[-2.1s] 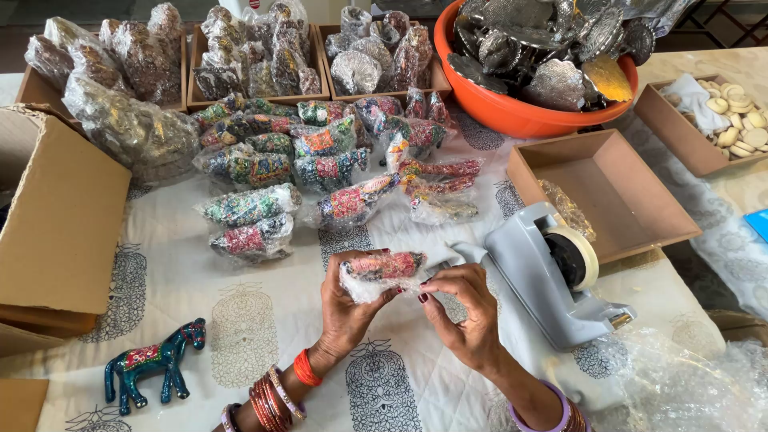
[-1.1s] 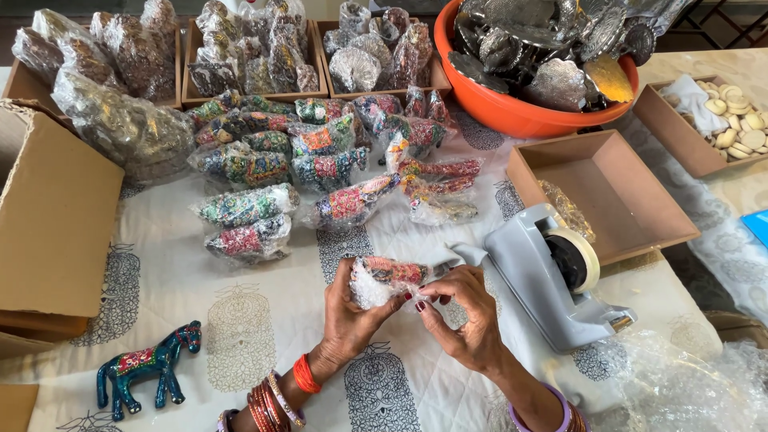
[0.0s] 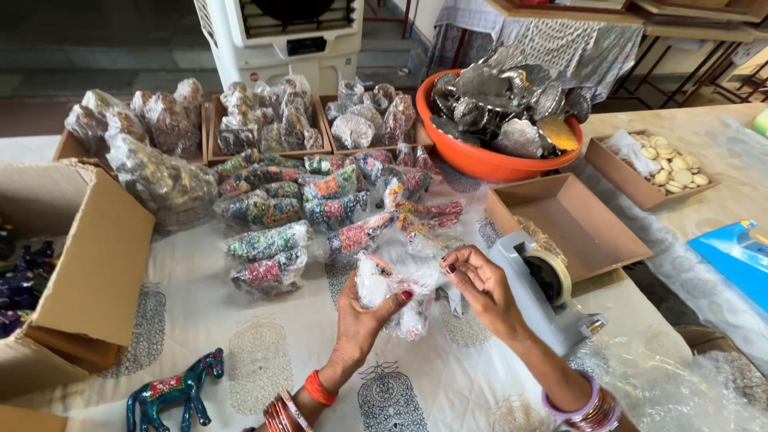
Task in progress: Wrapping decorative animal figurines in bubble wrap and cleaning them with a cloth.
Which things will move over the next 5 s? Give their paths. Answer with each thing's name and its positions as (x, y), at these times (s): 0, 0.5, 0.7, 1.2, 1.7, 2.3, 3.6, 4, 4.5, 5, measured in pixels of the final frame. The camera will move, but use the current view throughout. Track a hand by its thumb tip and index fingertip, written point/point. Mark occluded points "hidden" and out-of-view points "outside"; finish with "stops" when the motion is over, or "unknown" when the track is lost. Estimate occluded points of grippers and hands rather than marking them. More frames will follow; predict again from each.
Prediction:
bubble-wrapped red patterned animal figurine: (396, 292) (401, 287) (393, 280) (359, 252) (326, 251) (336, 262) (354, 254) (361, 253) (345, 255) (336, 262)
left hand: (407, 295)/(388, 270) (394, 275)/(402, 268) (386, 266)/(394, 255) (365, 250)/(341, 220) (357, 259)/(314, 238) (365, 269)/(313, 239) (366, 257)/(343, 219) (364, 252)/(351, 224) (350, 252)/(336, 231) (366, 267)/(328, 246)
right hand: (451, 275)/(447, 266) (446, 264)/(446, 258) (445, 252)/(445, 246) (439, 232)/(438, 226) (461, 202)/(448, 174) (414, 216)/(395, 207) (419, 222)/(417, 212) (423, 215)/(421, 202) (538, 135)/(541, 136) (440, 222)/(433, 221)

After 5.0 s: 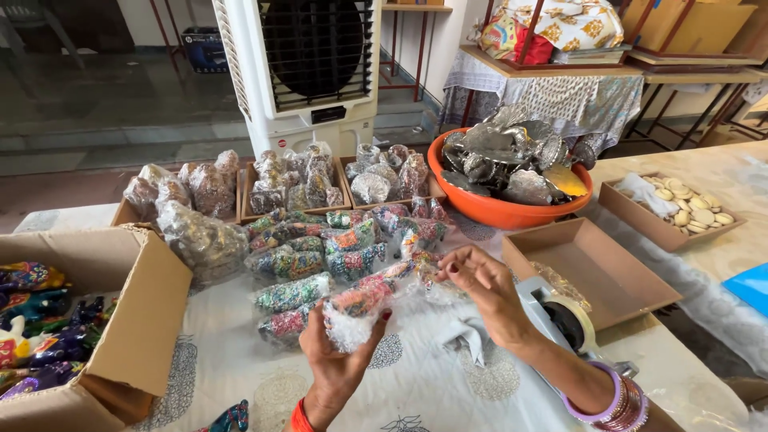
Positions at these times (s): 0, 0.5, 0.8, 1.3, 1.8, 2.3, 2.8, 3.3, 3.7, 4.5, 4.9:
bubble-wrapped red patterned animal figurine: (356, 314) (368, 320) (372, 320) (377, 322) (381, 326) (365, 316) (367, 317) (393, 330) (381, 317) (398, 335) (422, 372)
left hand: (384, 318)/(349, 299) (380, 336)/(353, 301) (382, 333)/(356, 303) (382, 334)/(358, 304) (385, 338)/(365, 309) (385, 325)/(353, 290) (389, 323)/(353, 295) (399, 340)/(378, 318) (405, 327)/(376, 288) (424, 347)/(396, 295) (416, 402)/(433, 328)
right hand: (452, 273)/(445, 273) (439, 278)/(432, 272) (434, 280)/(430, 271) (439, 275)/(435, 266) (438, 280)/(432, 268) (446, 281)/(437, 272) (447, 275)/(454, 272) (444, 262)/(443, 264) (469, 247)/(484, 238) (451, 289)/(450, 277) (448, 298)/(455, 279)

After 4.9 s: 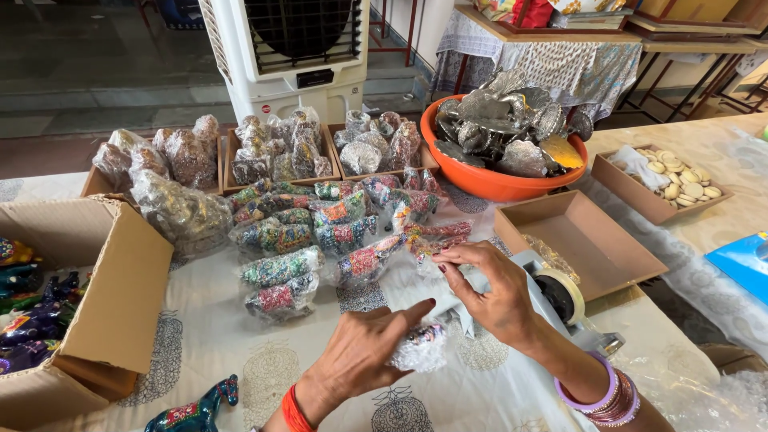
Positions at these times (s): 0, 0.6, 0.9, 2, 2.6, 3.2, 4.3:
left hand: (410, 373)/(428, 301) (389, 345)/(419, 298) (393, 340)/(414, 305) (389, 350)/(419, 314) (391, 347)/(425, 296) (392, 348)/(423, 300) (435, 379)/(426, 311)
right hand: (444, 270)/(452, 251) (439, 281)/(444, 258) (437, 290)/(437, 268) (461, 281)/(449, 266) (449, 313)/(435, 309) (435, 316)/(436, 309) (468, 286)/(463, 284)

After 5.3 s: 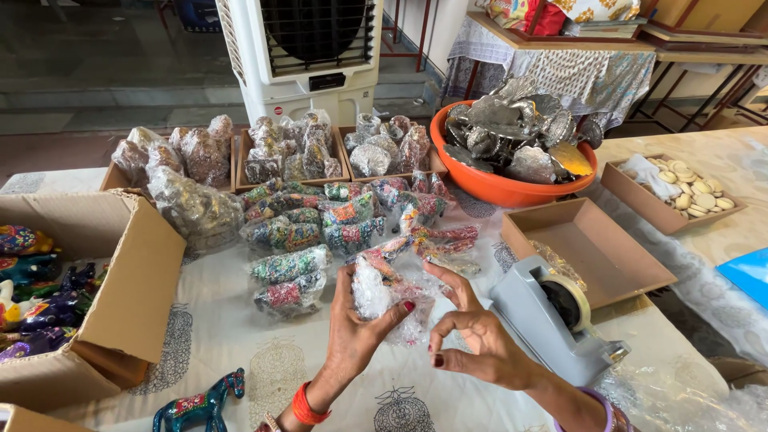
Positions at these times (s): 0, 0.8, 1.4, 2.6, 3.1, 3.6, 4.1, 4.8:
bubble-wrapped red patterned animal figurine: (388, 300) (396, 308) (392, 307) (420, 369) (403, 324) (400, 312) (394, 304) (391, 303)
left hand: (411, 306)/(377, 266) (416, 318)/(388, 276) (420, 326)/(389, 285) (430, 378)/(430, 344) (421, 346)/(394, 296) (416, 333)/(385, 287) (410, 319)/(382, 282) (417, 329)/(380, 279)
right hand: (437, 365)/(440, 357) (428, 316)/(431, 312) (429, 318)/(432, 308) (447, 357)/(437, 321) (453, 308)/(428, 275) (445, 323)/(432, 288) (426, 324)/(428, 323) (422, 332)/(422, 323)

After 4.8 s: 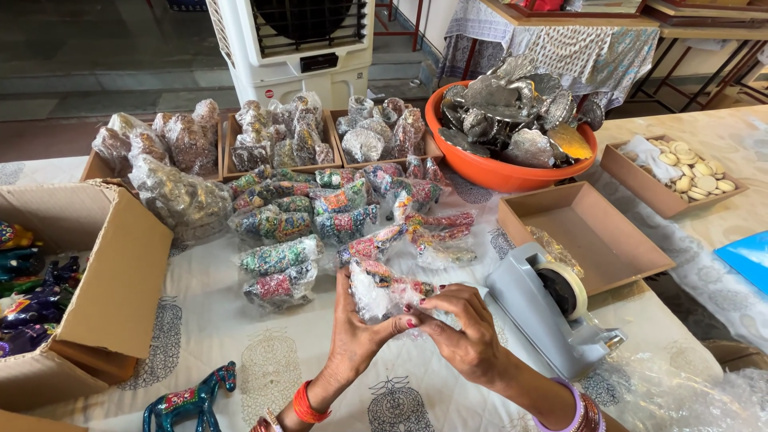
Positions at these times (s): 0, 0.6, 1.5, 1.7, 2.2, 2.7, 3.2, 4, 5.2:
bubble-wrapped red patterned animal figurine: (386, 294) (388, 294) (397, 310) (397, 311) (405, 316) (410, 319) (409, 321) (411, 327) (421, 337)
left hand: (414, 320)/(375, 269) (368, 289)/(366, 258) (416, 319)/(391, 290) (411, 318)/(392, 291) (417, 324)/(397, 291) (427, 339)/(387, 291) (427, 343)/(403, 296) (420, 347)/(401, 308) (431, 357)/(414, 314)
right hand: (419, 323)/(419, 315) (422, 327)/(432, 299) (421, 332)/(431, 312) (420, 329)/(442, 292) (430, 336)/(423, 304) (435, 328)/(427, 315) (430, 337)/(429, 319) (609, 391)/(599, 384) (634, 342)/(622, 344)

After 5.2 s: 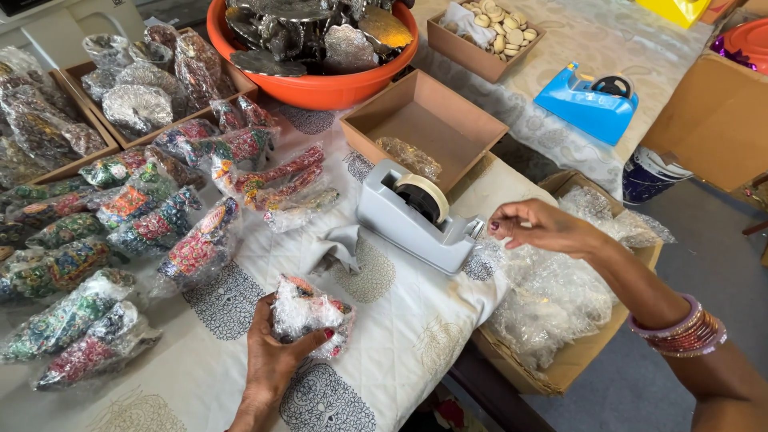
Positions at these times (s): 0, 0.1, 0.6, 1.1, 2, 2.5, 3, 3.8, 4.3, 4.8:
bubble-wrapped red patterned animal figurine: (311, 316) (311, 316) (304, 314) (304, 305) (297, 297) (299, 300) (301, 296) (294, 302) (301, 304) (306, 302)
left hand: (327, 332)/(295, 295) (328, 332)/(295, 296) (323, 330)/(291, 294) (315, 322)/(275, 292) (306, 314)/(267, 282) (305, 313)/(252, 277) (308, 314)/(255, 275) (305, 317)/(246, 281) (307, 318)/(258, 283) (304, 319)/(264, 283)
right hand: (497, 228)/(489, 232) (497, 235)/(487, 239) (494, 242)/(480, 248) (496, 235)/(489, 239) (493, 237)/(486, 237) (493, 239)/(490, 240) (484, 260)/(478, 261) (339, 324)/(319, 327) (336, 313)/(318, 313) (332, 319)/(317, 310)

